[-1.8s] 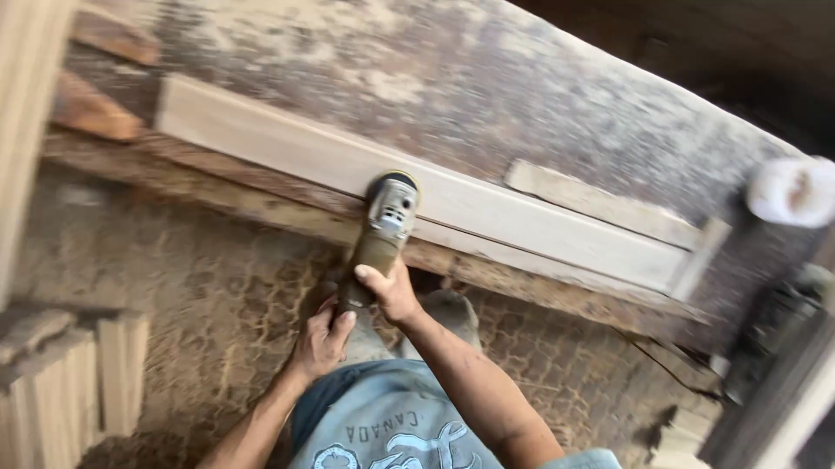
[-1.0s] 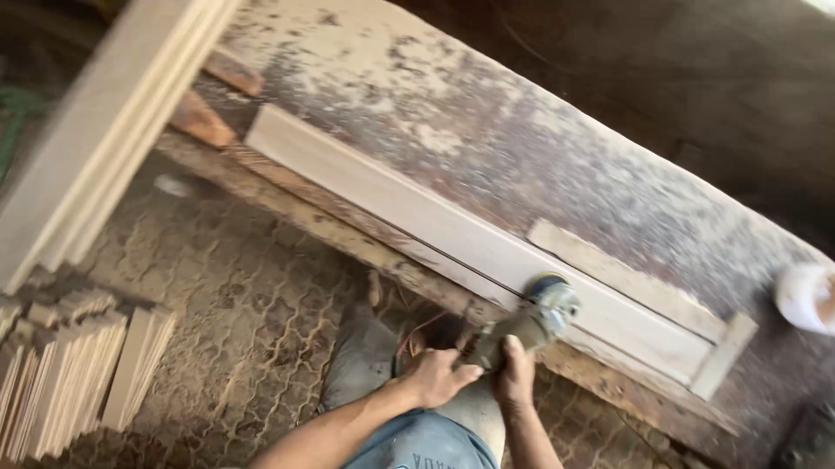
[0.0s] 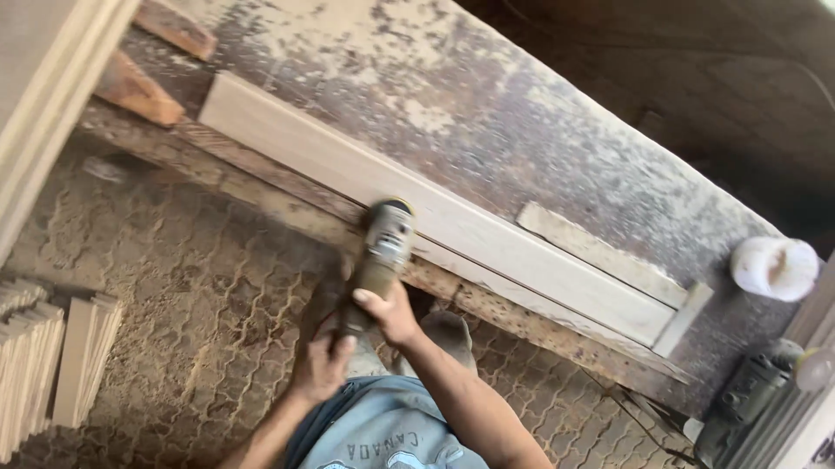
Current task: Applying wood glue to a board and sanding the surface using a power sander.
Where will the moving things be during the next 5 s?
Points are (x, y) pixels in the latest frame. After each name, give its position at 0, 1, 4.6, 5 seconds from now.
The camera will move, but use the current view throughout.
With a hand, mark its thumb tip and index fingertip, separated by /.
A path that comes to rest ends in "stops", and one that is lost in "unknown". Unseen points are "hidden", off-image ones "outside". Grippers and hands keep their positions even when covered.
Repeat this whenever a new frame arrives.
olive-green disc sander: (380, 263) (686, 459) (754, 393) (754, 393)
pale wooden board with reddish streaks: hidden hidden (779, 380) (766, 307)
left hand: (350, 337)/(355, 337) (546, 447)/(540, 418) (455, 334)/(445, 307) (697, 408)/(669, 361)
right hand: (361, 296)/(361, 282) (629, 441)/(612, 390) (710, 460)/outside outside

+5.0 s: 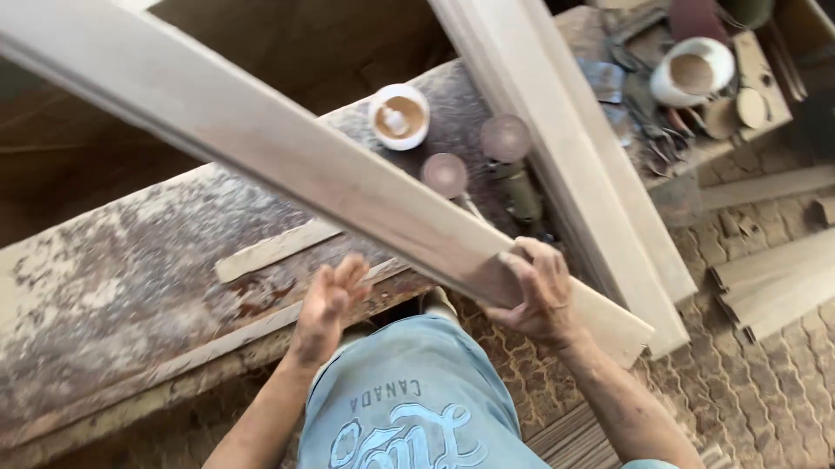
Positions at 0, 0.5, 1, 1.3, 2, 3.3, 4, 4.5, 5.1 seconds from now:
pale wooden board with reddish streaks: (326, 176) outside (244, 302) (261, 288) (295, 286) (305, 300) stops
white tub of wood dust: (399, 117) (399, 117) (399, 117) (399, 117) (399, 117) (342, 137) (293, 162) stops
small white glue bottle: (394, 121) (394, 121) (394, 121) (394, 121) (394, 121) (394, 121) (271, 234) (192, 306) (130, 337)
left hand: (344, 296)/(352, 265) outside (248, 302)/(223, 300) (286, 283)/(256, 276) (189, 327)/(178, 340) (357, 329)/(355, 347) (256, 331)/(254, 352) (170, 317)/(170, 299) (184, 332)/(185, 339)
right hand: (484, 305)/(505, 253) (249, 404)/(236, 361) (375, 366)/(390, 342) (359, 351)/(372, 323) (337, 362)/(342, 337) (364, 125)/(369, 128) (302, 163)/(304, 156) (217, 285)/(219, 285) (279, 294)/(290, 281)

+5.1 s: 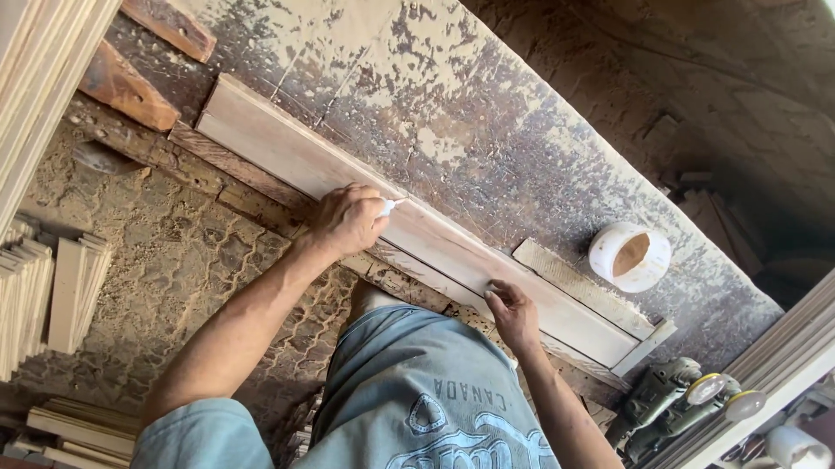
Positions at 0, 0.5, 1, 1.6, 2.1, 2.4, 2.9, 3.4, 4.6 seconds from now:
small white glue bottle: (384, 207) (380, 194) (375, 190) (388, 195) (383, 184) (376, 182) (351, 166) (344, 160) (455, 271)
left hand: (384, 213)/(376, 217) (370, 193)/(360, 206) (365, 196)/(356, 205) (378, 197)/(371, 207) (368, 189)/(360, 200) (361, 184)/(355, 197) (342, 166)/(333, 183) (334, 159)/(325, 175) (459, 275)/(449, 285)
right hand: (488, 295)/(492, 282) (454, 238)/(461, 233) (424, 199)/(435, 206) (424, 200)/(438, 206) (422, 199)/(440, 204) (424, 199)/(442, 204) (423, 201)/(442, 204) (419, 187)/(430, 188) (551, 344)/(550, 345)

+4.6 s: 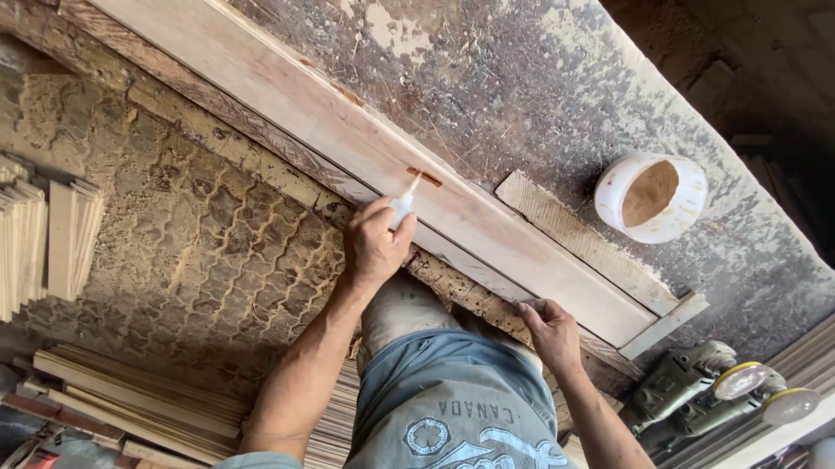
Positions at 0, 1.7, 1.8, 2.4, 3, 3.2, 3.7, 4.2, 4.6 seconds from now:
white tub of wood dust: (650, 197) hidden (705, 197) (464, 87) (494, 69) stops
small white glue bottle: (401, 207) (152, 73) (145, 69) (208, 237) (138, 210) (92, 158) (28, 140) outside (103, 66)
left hand: (410, 215)/(398, 227) (161, 74)/(164, 91) (154, 71)/(158, 85) (208, 236)/(221, 233) (142, 211)/(142, 206) (97, 165)/(97, 157) (31, 145)/(38, 140) (2, 102)/outside (109, 69)/(114, 74)

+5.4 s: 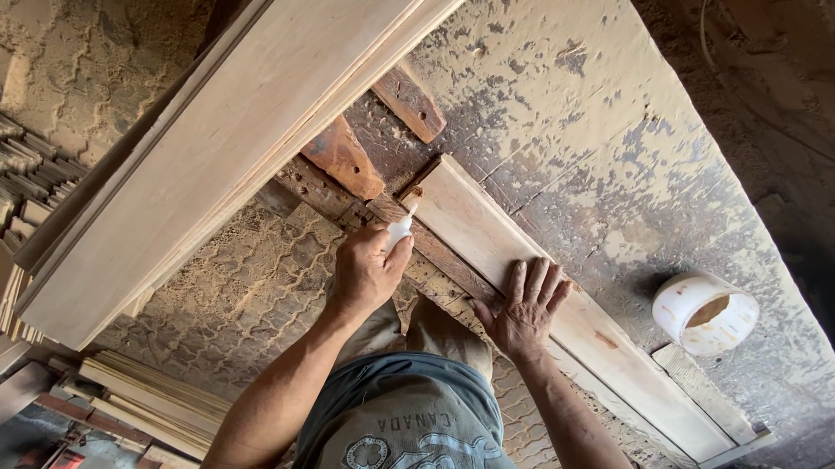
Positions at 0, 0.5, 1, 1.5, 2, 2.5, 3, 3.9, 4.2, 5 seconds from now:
small white glue bottle: (398, 232) (398, 235) (373, 266) (349, 273) (322, 285) (326, 282) (319, 276) (377, 248) (386, 240) (470, 297)
left hand: (408, 240)/(399, 246) (409, 245)/(404, 250) (384, 270)/(378, 259) (363, 279)/(358, 262) (340, 292)/(332, 278) (343, 289)/(337, 274) (337, 283)/(327, 262) (388, 251)/(383, 247) (397, 246)/(390, 250) (440, 282)/(442, 267)
right hand: (474, 302)/(525, 263) (550, 317)/(575, 297) (690, 321)/(688, 326) (521, 263)/(523, 263) (409, 213)/(426, 180) (387, 246)/(433, 196) (361, 278)/(380, 219) (375, 336)/(364, 296) (405, 341)/(413, 304) (418, 338)/(430, 331)

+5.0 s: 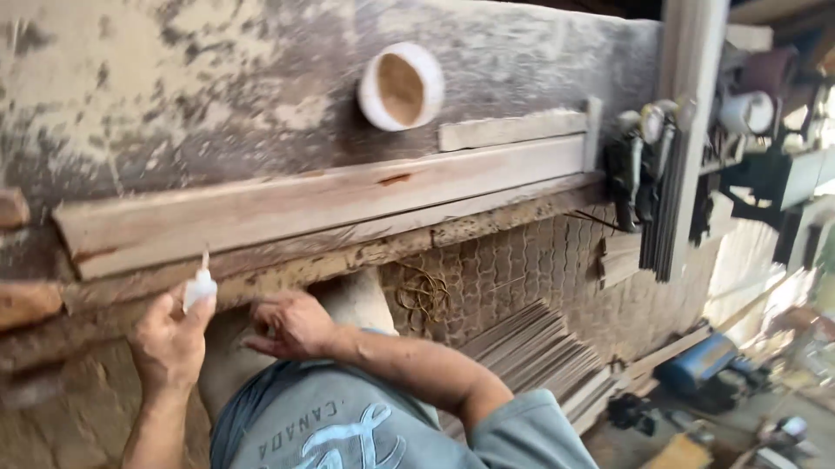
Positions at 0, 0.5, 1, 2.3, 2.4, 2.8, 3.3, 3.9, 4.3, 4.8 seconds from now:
olive-green disc sander: (625, 167) (625, 167) (625, 167) (615, 181) (618, 180) (622, 186) (567, 261) (530, 265) (563, 257) (374, 308)
white tub of wood dust: (401, 87) (401, 87) (401, 87) (598, 110) (608, 115) (605, 125) stops
small white glue bottle: (200, 289) (380, 317) (457, 285) (605, 126) (605, 126) (605, 126) (605, 126) (605, 126) (605, 126) hidden
left hand: (201, 300)/(193, 288) (372, 330)/(364, 298) (386, 253)/(360, 231) (582, 106)/(582, 111) (595, 113)/(594, 115) (582, 190)/(570, 198) (512, 338)/(495, 327) (478, 345)/(460, 332) (518, 310)/(486, 316) (363, 376)/(364, 372)
right hand: (250, 348)/(260, 331) (377, 340)/(369, 311) (435, 292)/(441, 265) (565, 208)/(596, 185) (565, 207)/(593, 185) (573, 213)/(588, 195) (533, 278)/(501, 264) (511, 289)/(468, 275) (527, 263)/(501, 254) (354, 335)/(338, 307)

